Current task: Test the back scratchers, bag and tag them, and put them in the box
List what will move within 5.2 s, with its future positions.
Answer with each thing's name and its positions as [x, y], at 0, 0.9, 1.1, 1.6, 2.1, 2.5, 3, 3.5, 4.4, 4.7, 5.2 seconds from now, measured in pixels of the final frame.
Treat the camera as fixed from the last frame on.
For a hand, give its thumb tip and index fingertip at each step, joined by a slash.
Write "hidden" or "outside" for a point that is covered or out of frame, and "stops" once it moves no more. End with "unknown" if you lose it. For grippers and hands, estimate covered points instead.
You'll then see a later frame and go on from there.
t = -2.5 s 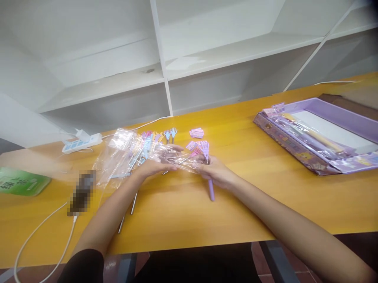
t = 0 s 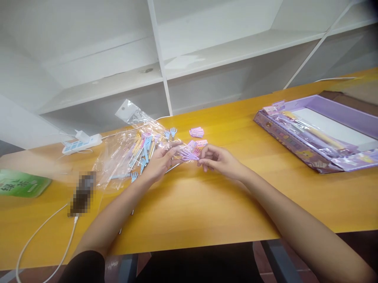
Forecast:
purple back scratcher: [194, 156] [180, 149] [181, 149] [181, 148] [182, 148] [182, 149] [174, 147] [172, 146] [175, 144] [181, 149] [185, 142]
clear plastic sleeve bag: [151, 128] [127, 122] [118, 112] [109, 111] [131, 119] [141, 122] [148, 132] [157, 133] [174, 142] [182, 152] [184, 146]
left hand: [178, 149]/[182, 145] [167, 140]/[160, 133] [170, 145]/[162, 132] [175, 148]/[163, 127] [177, 151]/[168, 138] [180, 152]/[174, 148] [177, 150]/[172, 138] [188, 159]/[184, 145] [199, 175]/[199, 162] [200, 179]/[199, 167] [191, 165]/[196, 158]
right hand: [199, 160]/[204, 159] [196, 160]/[202, 159] [197, 159]/[203, 158] [197, 158]/[203, 157] [195, 159]/[202, 159] [195, 160]/[202, 158] [195, 166]/[193, 159] [195, 169]/[195, 168] [196, 167]/[194, 165] [199, 165]/[191, 162] [196, 166]/[195, 167]

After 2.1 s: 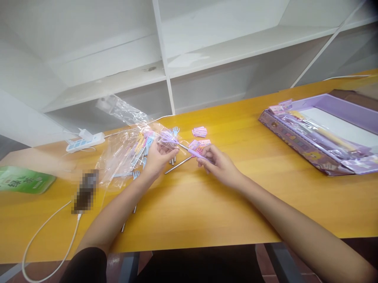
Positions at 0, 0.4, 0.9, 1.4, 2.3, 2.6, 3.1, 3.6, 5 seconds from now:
purple back scratcher: [185, 148] [184, 148] [177, 147] [175, 145] [178, 143] [183, 148] [188, 141] [205, 149] [191, 143]
clear plastic sleeve bag: [133, 118] [144, 121] [150, 131] [160, 132] [176, 142] [185, 151] [187, 145] [204, 150] [189, 142]
left hand: [180, 150]/[171, 137] [183, 151]/[177, 147] [180, 150]/[175, 137] [191, 159]/[187, 145] [201, 175]/[202, 161] [203, 179]/[201, 167] [194, 165]/[199, 158] [204, 181]/[207, 176] [193, 160]/[199, 160]
right hand: [198, 159]/[205, 158] [198, 159]/[205, 158] [198, 166]/[196, 159] [197, 169]/[198, 168] [199, 167]/[197, 164] [202, 165]/[194, 161] [199, 166]/[198, 167] [200, 158]/[199, 163] [197, 169]/[197, 168]

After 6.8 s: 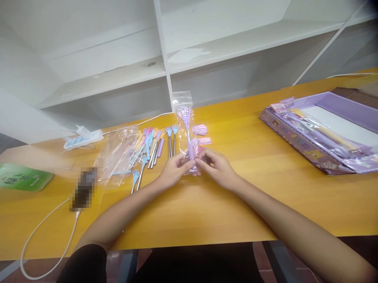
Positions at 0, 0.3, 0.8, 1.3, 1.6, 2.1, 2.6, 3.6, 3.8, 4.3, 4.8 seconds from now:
purple back scratcher: [190, 138] [190, 141] [207, 162] [199, 184] [199, 184] [199, 191] [202, 193] [207, 199] [207, 200] [208, 199] [213, 209]
clear plastic sleeve bag: [188, 134] [188, 139] [207, 160] [198, 182] [199, 182] [198, 188] [200, 193] [205, 199] [206, 200] [206, 199] [211, 206]
small pink label tag: [205, 141] [205, 141] [205, 141] [205, 141] [205, 141] [205, 141] [205, 141] [210, 147] [211, 147] [212, 146] [198, 151]
left hand: [196, 163]/[199, 158] [194, 160]/[200, 161] [199, 180]/[202, 185] [183, 151]/[187, 144] [183, 152]/[186, 142] [176, 144]/[176, 142] [183, 151]/[186, 149] [189, 160]/[192, 151] [190, 161]/[192, 152] [190, 162]/[193, 152] [182, 148]/[196, 155]
right hand: [196, 160]/[200, 164] [196, 160]/[201, 165] [204, 150]/[203, 154] [189, 174]/[194, 177] [189, 175]/[193, 178] [188, 184]/[193, 186] [207, 145]/[203, 141] [213, 152]/[214, 148] [214, 153]/[214, 144] [213, 148]/[213, 149] [202, 150]/[206, 148]

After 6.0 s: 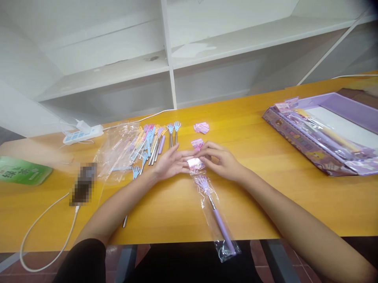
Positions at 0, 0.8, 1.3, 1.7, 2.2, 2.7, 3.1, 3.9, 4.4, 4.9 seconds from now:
purple back scratcher: [215, 211] [214, 207] [214, 208] [210, 203] [205, 201] [202, 197] [204, 195] [204, 196] [203, 198] [204, 161]
clear plastic sleeve bag: [213, 209] [212, 205] [212, 206] [209, 201] [203, 198] [202, 195] [203, 194] [203, 194] [203, 196] [202, 160]
small pink label tag: [195, 164] [196, 163] [197, 163] [196, 159] [196, 156] [194, 154] [195, 155] [194, 153] [191, 156] [178, 137]
left hand: [179, 142]/[201, 154] [181, 142]/[201, 150] [197, 164]/[195, 141] [193, 156]/[192, 155] [191, 153]/[190, 152] [189, 152]/[193, 149] [188, 152]/[193, 152] [187, 157]/[182, 163] [193, 158]/[173, 157] [175, 139]/[163, 142]
right hand: [202, 159]/[195, 159] [200, 156]/[197, 141] [200, 154]/[199, 138] [201, 153]/[198, 154] [203, 157]/[199, 160] [197, 166]/[194, 167] [195, 175]/[201, 178] [193, 175]/[199, 176] [193, 178]/[198, 182] [194, 161]/[195, 162]

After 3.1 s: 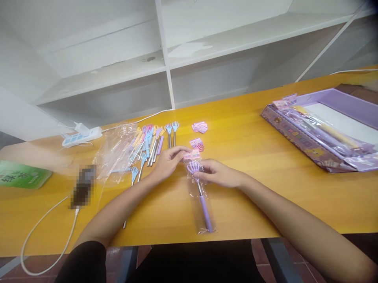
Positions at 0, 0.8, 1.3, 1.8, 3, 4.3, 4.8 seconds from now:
purple back scratcher: [201, 196] [201, 196] [201, 198] [201, 161] hidden [308, 130] [308, 130]
clear plastic sleeve bag: [201, 194] [201, 194] [201, 197] [199, 160] hidden [307, 128] [307, 128]
small pink label tag: [192, 155] [192, 154] [188, 156] [175, 138] hidden hidden hidden
metal back scratcher with pink claw: [200, 147] [200, 147] [200, 147] [200, 147] [200, 147] [192, 168] [195, 164]
left hand: [186, 152]/[191, 152] [185, 157]/[180, 164] [191, 158]/[171, 158] [173, 140]/[161, 143] [176, 155]/[179, 156] [179, 176]/[178, 176] [144, 134]/[147, 131]
right hand: [193, 175]/[199, 178] [192, 176]/[198, 176] [191, 179]/[197, 182] [193, 161]/[194, 162] unknown

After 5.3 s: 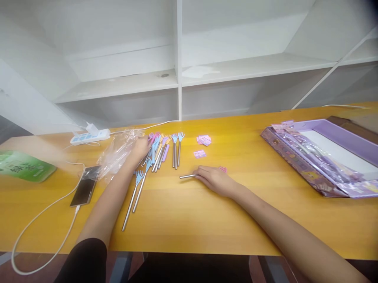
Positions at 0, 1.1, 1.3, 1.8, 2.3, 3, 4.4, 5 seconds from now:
metal back scratcher with pink claw: [199, 175] [203, 169] [208, 165] [207, 167] [209, 164] [208, 165] [212, 171] [209, 176]
pink handle grip: hidden [174, 142] [181, 149] [182, 164] [184, 162] [183, 163] [185, 167] [190, 174]
left hand: [150, 143]/[151, 140] [180, 148]/[181, 148] [184, 154]/[184, 159] [184, 166]/[185, 168] [188, 164]/[190, 164] [188, 165]/[187, 164] [184, 157]/[188, 164] [191, 166]/[193, 176]
right hand: [197, 177]/[193, 177] [203, 171]/[198, 170] [208, 167]/[204, 167] [208, 168]/[204, 169] [210, 167]/[206, 165] [209, 167]/[206, 163] [234, 152]/[228, 165] [226, 158]/[221, 170]

